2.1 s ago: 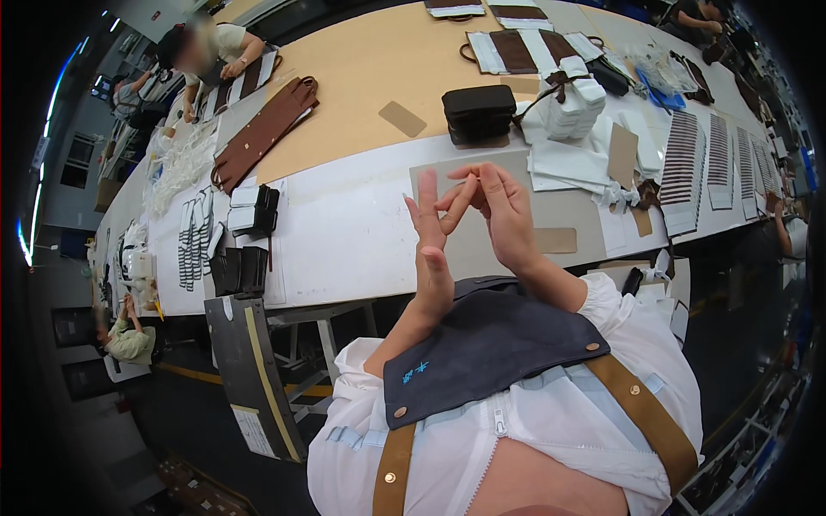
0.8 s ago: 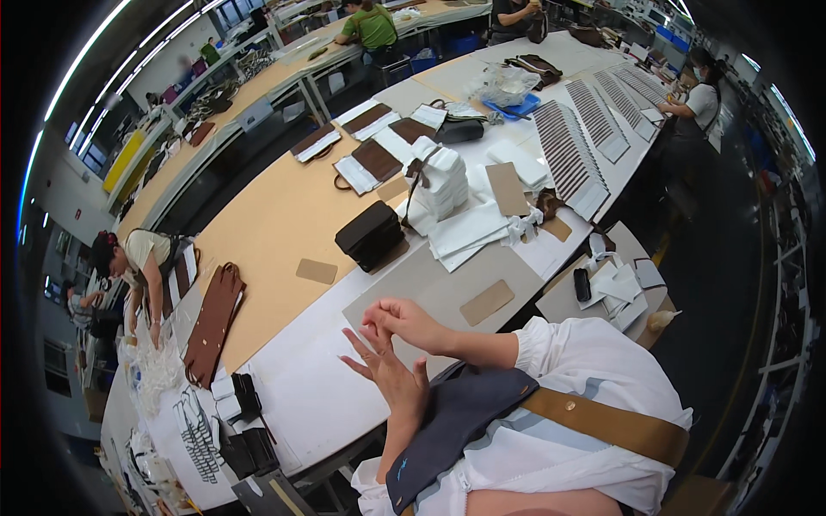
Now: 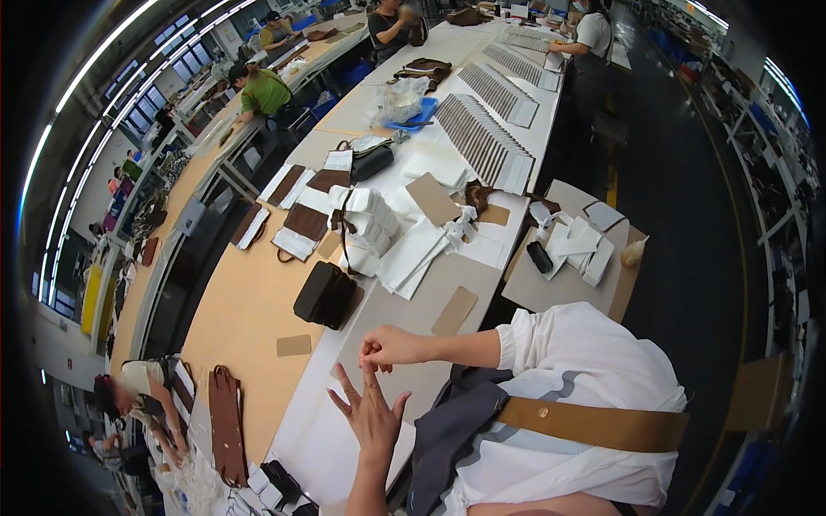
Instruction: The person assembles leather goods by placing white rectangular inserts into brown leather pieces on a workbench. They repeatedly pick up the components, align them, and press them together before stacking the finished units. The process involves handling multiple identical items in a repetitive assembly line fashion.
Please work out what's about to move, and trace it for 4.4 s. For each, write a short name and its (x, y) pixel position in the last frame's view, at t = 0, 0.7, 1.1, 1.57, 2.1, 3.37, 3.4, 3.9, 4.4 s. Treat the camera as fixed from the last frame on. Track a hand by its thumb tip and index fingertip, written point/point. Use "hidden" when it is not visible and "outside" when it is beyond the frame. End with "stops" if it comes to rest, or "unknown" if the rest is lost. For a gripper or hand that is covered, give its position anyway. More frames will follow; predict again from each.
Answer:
left hand: (407, 393)/(360, 360) (426, 390)/(387, 354) (420, 393)/(386, 355) (416, 395)/(383, 362) (416, 396)/(385, 365) (400, 393)/(378, 365) (400, 393)/(379, 365) (396, 395)/(386, 374) (387, 394)/(385, 381)
right hand: (357, 357)/(368, 364) (370, 351)/(373, 353) (366, 347)/(371, 354) (368, 354)/(366, 351) (364, 348)/(359, 348) (349, 362)/(348, 362) (350, 362)/(348, 361) (349, 359)/(350, 363) (350, 363)/(353, 366)

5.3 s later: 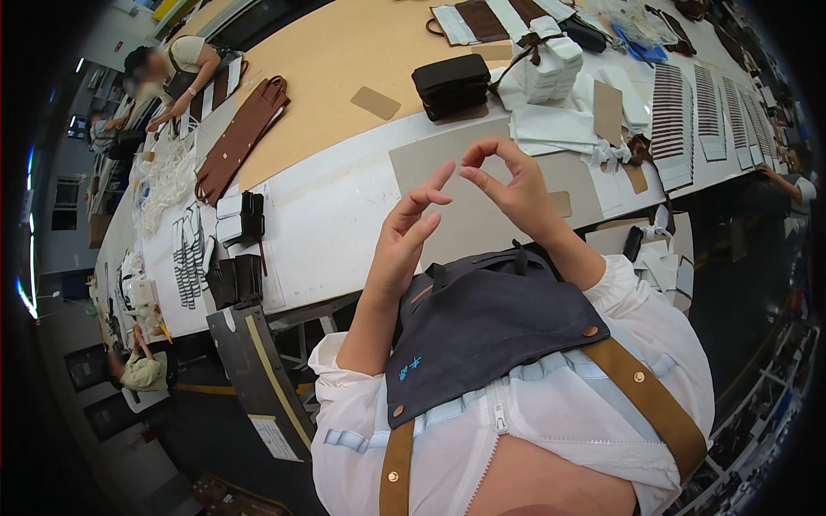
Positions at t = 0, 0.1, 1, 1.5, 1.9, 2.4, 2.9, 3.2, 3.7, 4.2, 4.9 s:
left hand: (442, 219)/(453, 198) (438, 218)/(448, 192) (428, 171)/(418, 168) (420, 158)/(416, 166) (428, 164)/(423, 145) (420, 160)/(414, 162) (526, 223)/(510, 160) (485, 188)/(489, 146) (414, 157)/(476, 144) (492, 193)/(479, 140) (477, 195)/(458, 147)
right hand: (467, 171)/(470, 167) (464, 175)/(468, 169) (480, 183)/(450, 132) (478, 198)/(434, 155) (473, 203)/(433, 149) (472, 209)/(428, 160) (520, 161)/(490, 155) (528, 159)/(496, 152) (519, 159)/(507, 154) (518, 160)/(510, 162) (500, 153)/(498, 156)

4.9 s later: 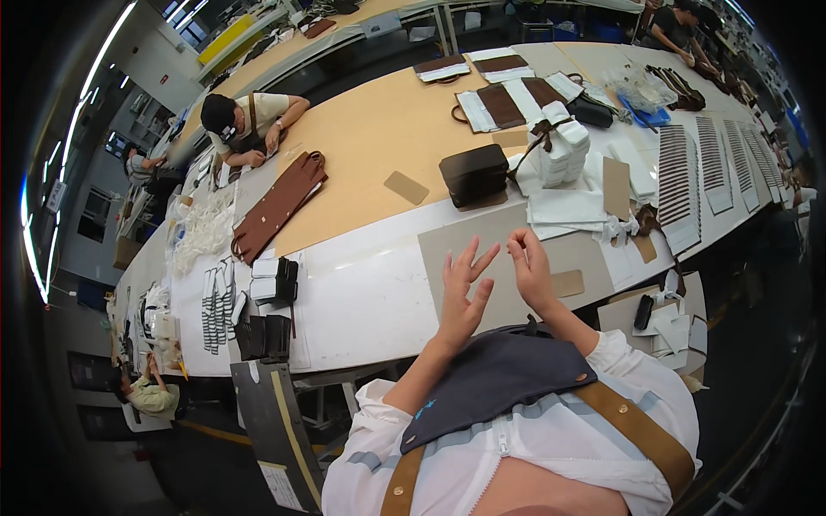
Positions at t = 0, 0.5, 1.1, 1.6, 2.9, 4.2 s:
left hand: (492, 280)/(477, 239) (412, 246)/(442, 231) (421, 258)/(447, 233) (440, 265)/(449, 234) (441, 273)/(445, 249) (383, 262)/(391, 232)
right hand: (513, 242)/(512, 244) (508, 241)/(508, 244) (473, 256)/(473, 250) (477, 253)/(479, 251) (467, 288)/(470, 285) (546, 218)/(548, 190)

